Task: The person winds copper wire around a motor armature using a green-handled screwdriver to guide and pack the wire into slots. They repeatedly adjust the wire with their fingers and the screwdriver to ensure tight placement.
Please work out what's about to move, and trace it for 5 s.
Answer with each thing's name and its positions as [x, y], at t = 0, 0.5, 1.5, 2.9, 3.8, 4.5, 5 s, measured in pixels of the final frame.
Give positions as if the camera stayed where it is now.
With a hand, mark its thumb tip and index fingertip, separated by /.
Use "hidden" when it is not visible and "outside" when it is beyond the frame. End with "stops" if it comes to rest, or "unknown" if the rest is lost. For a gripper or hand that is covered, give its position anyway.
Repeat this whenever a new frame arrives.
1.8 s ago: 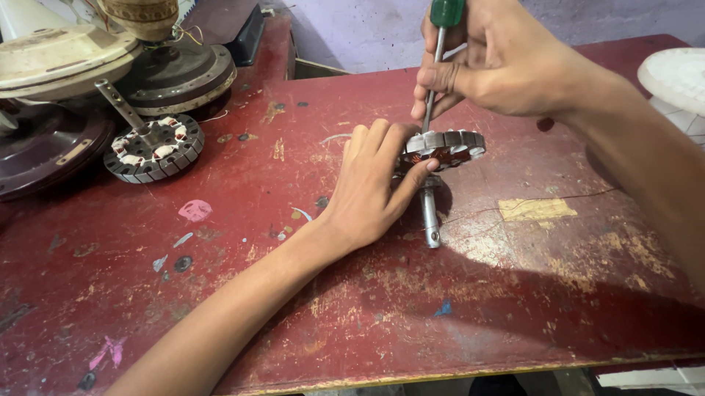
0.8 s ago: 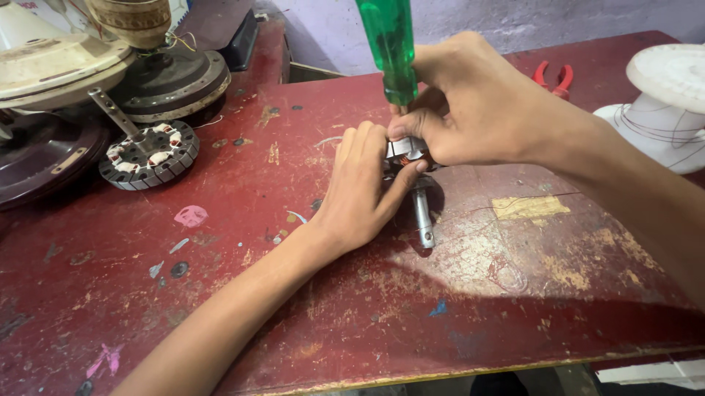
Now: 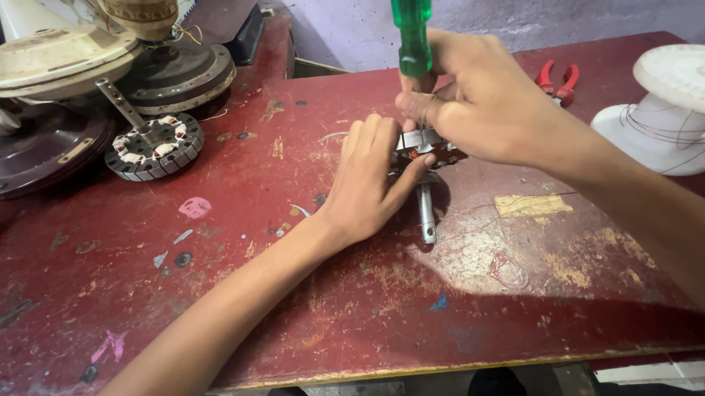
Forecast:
green-handled screwdriver: [415, 62] [473, 56] [440, 62] [507, 139] [511, 146] stops
thin copper wire: [485, 206] [485, 206] [485, 206] [485, 206] [419, 203] [425, 122] [408, 130]
left hand: [428, 160]/[405, 135] [426, 160]/[398, 140] [427, 161]/[404, 135] [404, 179]/[401, 139] [396, 182]/[391, 136] [401, 181]/[395, 130] [395, 182]/[388, 134]
right hand: [406, 98]/[415, 92] [444, 118]/[453, 98] [417, 123]/[428, 99] [522, 154]/[540, 154] [432, 242]/[448, 231] [440, 110]/[445, 108] [406, 122]/[420, 116]

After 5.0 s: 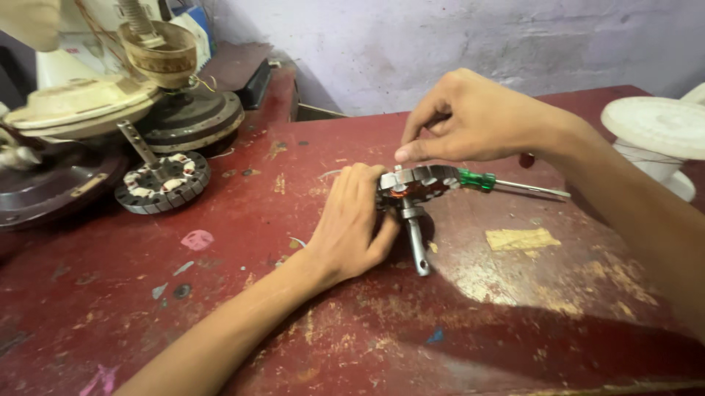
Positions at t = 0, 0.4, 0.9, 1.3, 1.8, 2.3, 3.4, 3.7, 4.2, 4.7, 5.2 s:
green-handled screwdriver: [497, 183] [497, 183] [497, 183] [497, 183] [497, 183] [497, 183] [488, 210] [495, 187] [618, 74] [499, 218] [485, 177]
thin copper wire: [401, 167] [418, 163] [412, 161] [412, 167] [415, 165] [422, 163] [487, 143] stops
left hand: [390, 215]/[382, 171] [394, 213]/[386, 169] [400, 211]/[387, 167] [407, 207]/[393, 168] [420, 195]/[406, 170] [427, 196]/[414, 168] [415, 199]/[406, 168] [415, 199]/[405, 168] [415, 199]/[404, 168] [414, 200]/[405, 168] [407, 193]/[407, 169]
right hand: [398, 160]/[411, 155] [419, 150]/[429, 152] [408, 155]/[416, 141] [415, 164]/[421, 154] [420, 176]/[415, 173] [423, 170]/[416, 164] [474, 212]/[483, 191] [493, 190]/[494, 186] [582, 100]/[598, 61] [519, 219]/[501, 197] [464, 177]/[489, 162]

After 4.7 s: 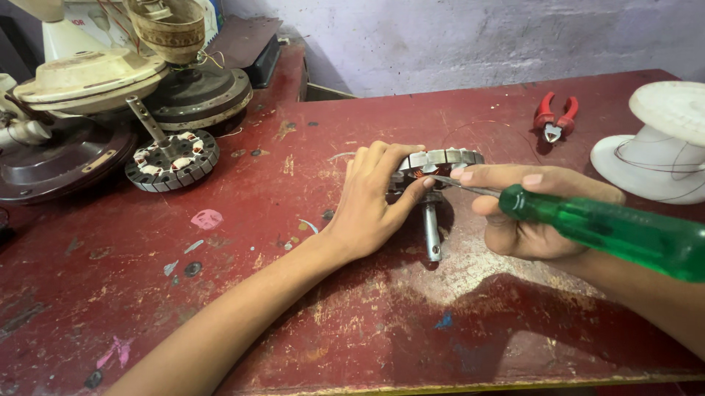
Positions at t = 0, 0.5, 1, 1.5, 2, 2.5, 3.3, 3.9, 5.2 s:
motor armature with steel shaft and copper winding: [435, 171] [433, 170] [434, 169] [435, 169] [436, 169] [427, 198] [422, 170] [442, 169] [441, 168]
green-handled screwdriver: [529, 205] [518, 161] [498, 204] [494, 179] [516, 156] [418, 172] [446, 163] [538, 154] [499, 8]
left hand: [428, 185]/[420, 151] [421, 178]/[422, 152] [421, 174]/[423, 155] [416, 180]/[422, 154] [411, 179]/[429, 155] [397, 193]/[410, 165] [428, 184]/[421, 159] [443, 190]/[438, 139] [423, 184]/[422, 149]
right hand: [539, 207]/[522, 183] [483, 162]/[512, 147] [463, 189]/[472, 177] [448, 168]/[467, 164] [469, 148]/[486, 145] [424, 163]/[425, 166] [433, 160]/[437, 166] [499, 148]/[508, 135] [449, 51]/[454, 57]

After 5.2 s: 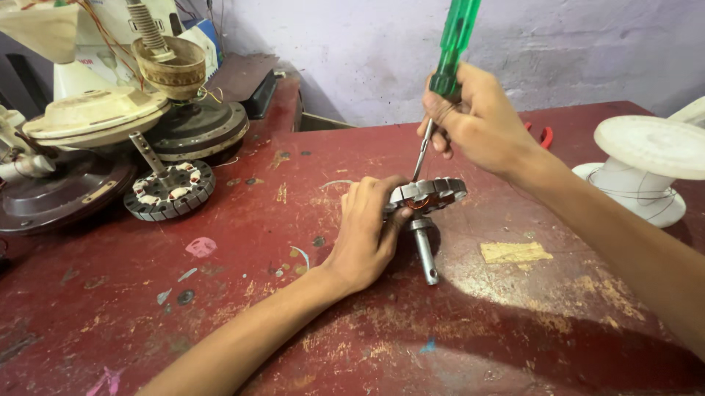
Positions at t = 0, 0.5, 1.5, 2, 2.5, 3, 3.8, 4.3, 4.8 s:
motor armature with steel shaft and copper winding: [422, 198] [422, 199] [407, 202] [415, 199] stops
green-handled screwdriver: [445, 79] [422, 107] [387, 145] [401, 144] [458, 141] [403, 139] [503, 180] [504, 188] [504, 188]
thin copper wire: hidden hidden hidden hidden hidden hidden hidden [485, 149] [448, 126]
left hand: [406, 213]/[403, 180] [408, 210]/[400, 190] [421, 208]/[392, 200] [424, 207]/[395, 200] [426, 205]/[396, 200] [416, 207]/[389, 201] [419, 206]/[393, 200] [416, 213]/[395, 198] [412, 214]/[397, 197]
right hand: [423, 96]/[429, 100] [411, 121]/[422, 112] [399, 160]/[411, 157] [421, 158]/[428, 152] [447, 163]/[461, 150] [416, 154]/[413, 145] [511, 190]/[519, 188] [487, 151]/[498, 161] [463, 124]/[466, 143]

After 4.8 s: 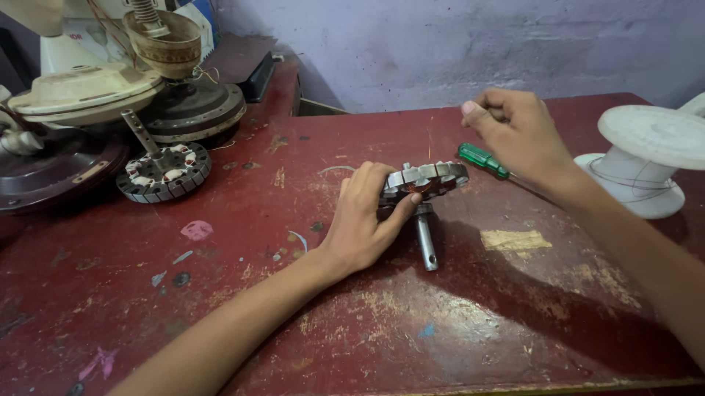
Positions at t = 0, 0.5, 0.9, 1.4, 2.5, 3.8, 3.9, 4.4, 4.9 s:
motor armature with steel shaft and copper winding: [422, 185] [407, 187] [413, 183] [417, 183] [423, 184] [425, 182] [426, 181] [410, 189] [411, 188]
thin copper wire: [452, 110] [423, 157] [420, 151] [414, 199] [409, 210] [397, 243] [391, 252] hidden hidden
left hand: [413, 198]/[398, 182] [419, 199]/[392, 185] [415, 209]/[400, 145] [405, 209]/[408, 157] [390, 218]/[413, 165] [425, 197]/[411, 172] [423, 198]/[412, 171] [403, 213]/[397, 176] [402, 215]/[398, 177]
right hand: [467, 108]/[470, 129] [430, 162]/[434, 170] [421, 206]/[439, 216] [425, 201]/[447, 215] [408, 239]/[428, 244] [395, 269]/[416, 271] [388, 271]/[411, 271] [393, 202]/[409, 163] [391, 200]/[414, 166]

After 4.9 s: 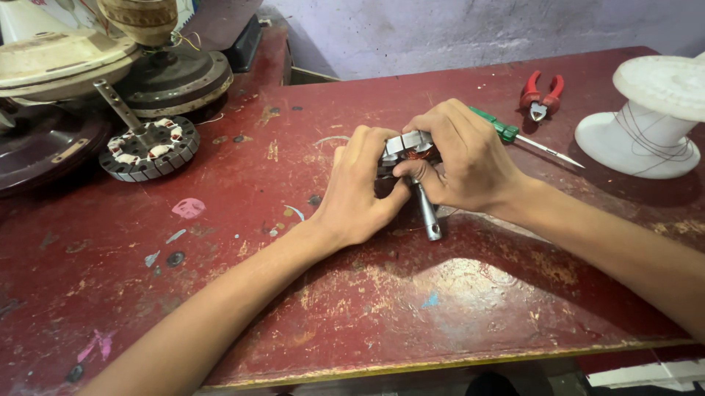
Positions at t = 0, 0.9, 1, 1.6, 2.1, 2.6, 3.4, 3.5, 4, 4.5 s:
right hand: [391, 167]/[415, 129] [409, 164]/[405, 135] [411, 166]/[403, 136] [434, 159]/[404, 135] [435, 153]/[402, 137] [431, 158]/[400, 138] stops

